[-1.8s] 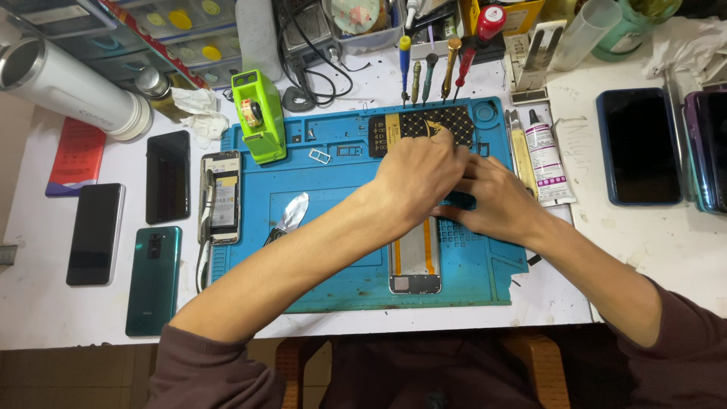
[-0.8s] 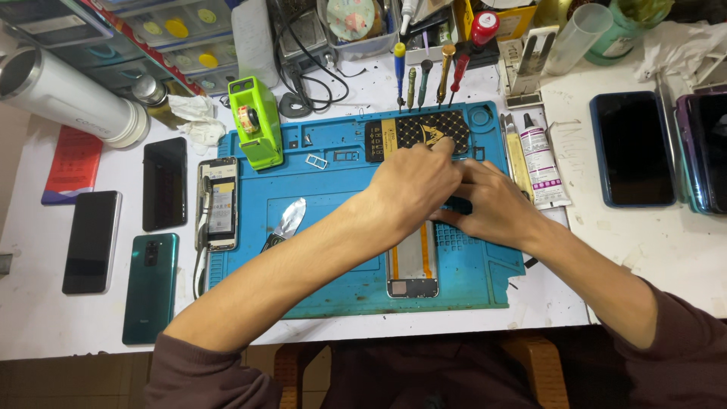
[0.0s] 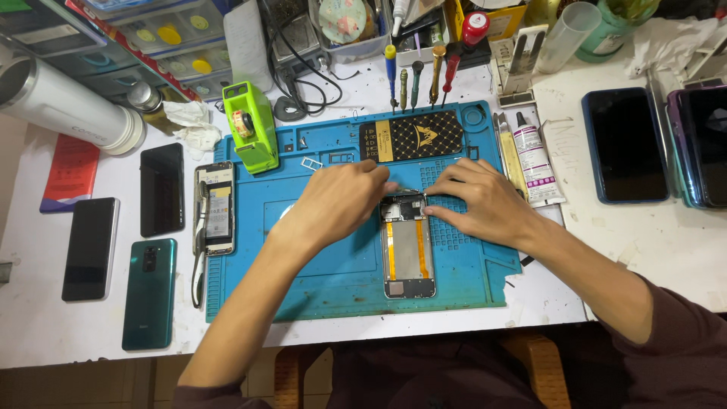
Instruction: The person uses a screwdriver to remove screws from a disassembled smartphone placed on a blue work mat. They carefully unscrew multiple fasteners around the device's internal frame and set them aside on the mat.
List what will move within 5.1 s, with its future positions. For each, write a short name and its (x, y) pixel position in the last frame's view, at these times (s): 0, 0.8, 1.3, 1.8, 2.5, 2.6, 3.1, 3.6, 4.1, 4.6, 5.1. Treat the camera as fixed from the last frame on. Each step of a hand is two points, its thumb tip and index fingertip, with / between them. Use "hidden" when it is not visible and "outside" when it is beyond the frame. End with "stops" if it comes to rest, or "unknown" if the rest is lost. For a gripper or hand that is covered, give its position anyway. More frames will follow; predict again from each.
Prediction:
left hand: (384, 183)/(380, 186) (388, 202)/(380, 202) (391, 193)/(385, 197) (396, 189)/(397, 191) (413, 187)/(427, 186) (413, 183)/(424, 185) (407, 201)/(424, 174) (411, 180)/(424, 173) (417, 211)/(445, 176) (417, 208)/(426, 174) (400, 189)/(401, 181)
right hand: (429, 208)/(429, 196) (427, 208)/(421, 200) (429, 219)/(427, 193) (427, 221)/(427, 194) (428, 219)/(437, 199) (427, 220)/(438, 202) (428, 220)/(441, 204) (427, 221)/(443, 205) (424, 221)/(443, 206) (425, 220)/(441, 202) (427, 217)/(430, 198)

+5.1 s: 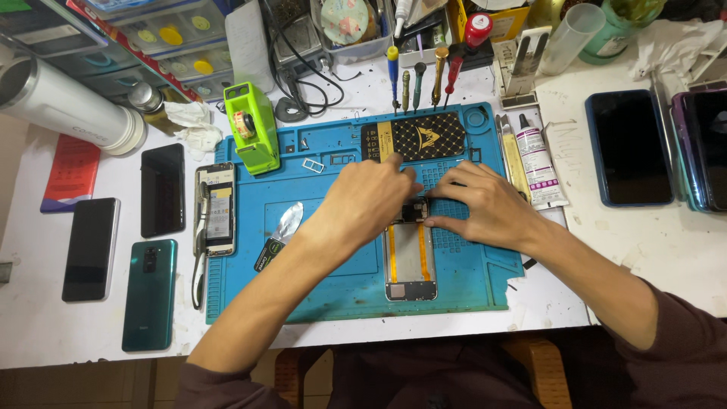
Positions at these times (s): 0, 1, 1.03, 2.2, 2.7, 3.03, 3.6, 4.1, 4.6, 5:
small silver-teal precision screwdriver: hidden (396, 202) (396, 202) (395, 202) (396, 206) (397, 206) (391, 207) (385, 202) (377, 194) (378, 200)
left hand: (402, 192)/(402, 184) (383, 200)/(375, 204) (383, 200)/(374, 203) (383, 198)/(375, 205) (388, 203)/(377, 207) (390, 206)/(379, 211) (382, 212)/(378, 208) (375, 206)/(373, 202) (362, 199)/(361, 198) (360, 198)/(359, 202)
right hand: (428, 220)/(431, 201) (427, 205)/(417, 203) (427, 205)/(418, 200) (430, 207)/(424, 197) (429, 206)/(424, 199) (429, 207)/(423, 198) (426, 209)/(421, 196) (426, 203)/(421, 195) stops

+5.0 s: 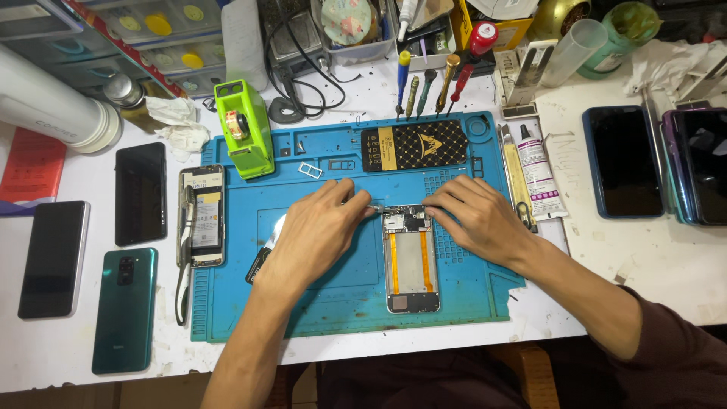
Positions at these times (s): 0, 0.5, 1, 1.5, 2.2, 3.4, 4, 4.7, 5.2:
small silver-teal precision screwdriver: (384, 210) (410, 211) hidden hidden hidden (376, 215) (355, 205) (362, 212) (360, 206)
left hand: (364, 207)/(364, 211) (382, 213)/(395, 213) (400, 199)/(421, 194) (396, 199)/(413, 194) (398, 198)/(407, 192) (368, 221)/(367, 216) (344, 206)/(339, 211) (345, 210)/(341, 218) (359, 210)/(368, 212)

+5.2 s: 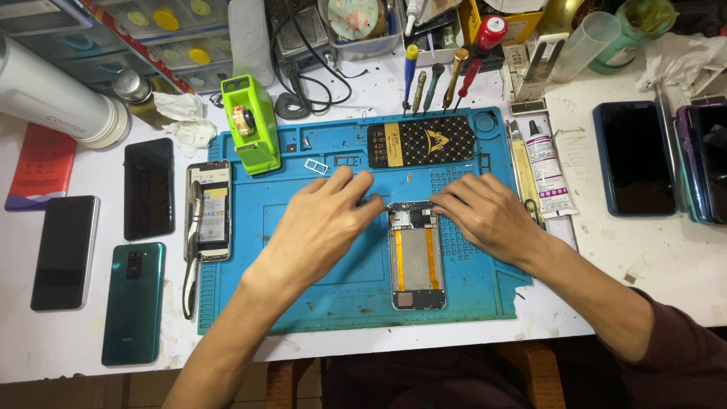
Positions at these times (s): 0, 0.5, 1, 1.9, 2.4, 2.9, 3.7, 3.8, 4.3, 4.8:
small silver-teal precision screwdriver: (366, 202) hidden hidden hidden (383, 198) (379, 213) (372, 198) (367, 195) (367, 199) (375, 200)
left hand: (364, 206)/(373, 208) (368, 194)/(381, 190) (373, 208)/(403, 197) (362, 204)/(385, 194) (362, 201)/(366, 193) (373, 218)/(370, 210) (369, 199)/(360, 199) (356, 194)/(347, 197) (356, 195)/(350, 199) (363, 194)/(356, 199)
right hand: (439, 206)/(436, 205) (441, 205)/(443, 206) (441, 208)/(442, 205) (437, 205)/(443, 204) (439, 209)/(441, 207) (433, 209)/(434, 205) (427, 219)/(419, 199) (434, 214)/(428, 197) (438, 205)/(434, 201) (438, 205)/(443, 204)

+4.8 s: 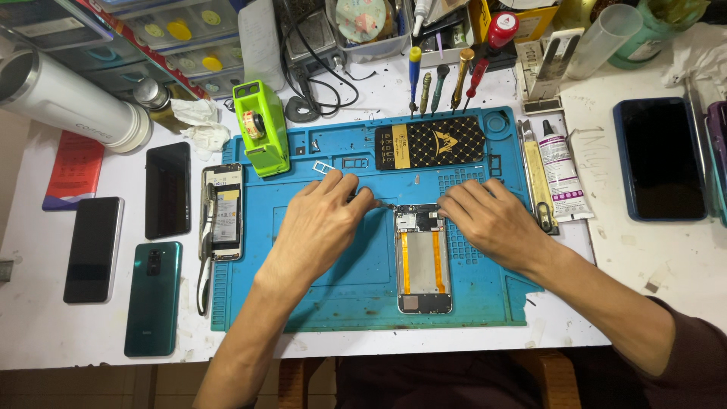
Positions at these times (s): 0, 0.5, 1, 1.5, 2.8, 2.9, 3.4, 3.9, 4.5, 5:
left hand: (368, 198)/(362, 203) (379, 198)/(386, 195) (378, 210)/(403, 192) (387, 203)/(406, 188) (380, 201)/(400, 190) (377, 204)/(401, 184) (370, 205)/(388, 194) (357, 193)/(351, 194) (379, 219)/(380, 214) (382, 203)/(377, 206)
right hand: (447, 209)/(452, 207) (448, 208)/(449, 206) (446, 209)/(449, 207) (447, 211)/(449, 208) (450, 208)/(449, 208) (449, 209)/(448, 207) (447, 212)/(445, 207) (443, 211)/(448, 207) (439, 220)/(437, 220) (435, 222)/(425, 204)

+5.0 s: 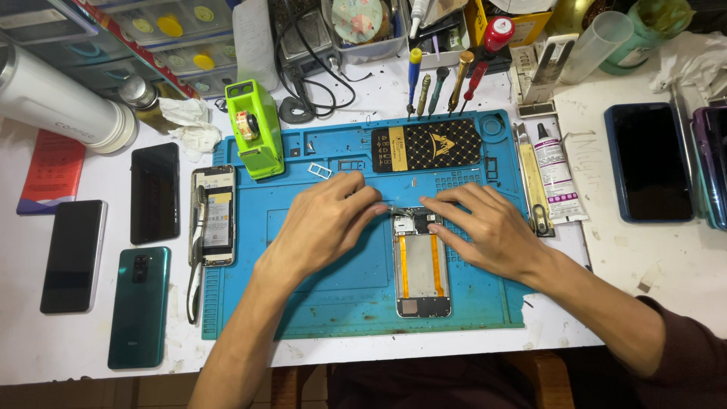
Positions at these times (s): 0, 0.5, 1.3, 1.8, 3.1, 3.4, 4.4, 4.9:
left hand: (382, 205)/(376, 209) (379, 201)/(370, 209) (409, 185)/(416, 191) (387, 196)/(410, 180) (391, 189)/(383, 187) (378, 202)/(366, 202) (375, 216)/(363, 224) (379, 222)/(370, 223)
right hand: (433, 224)/(423, 207) (442, 214)/(438, 206) stops

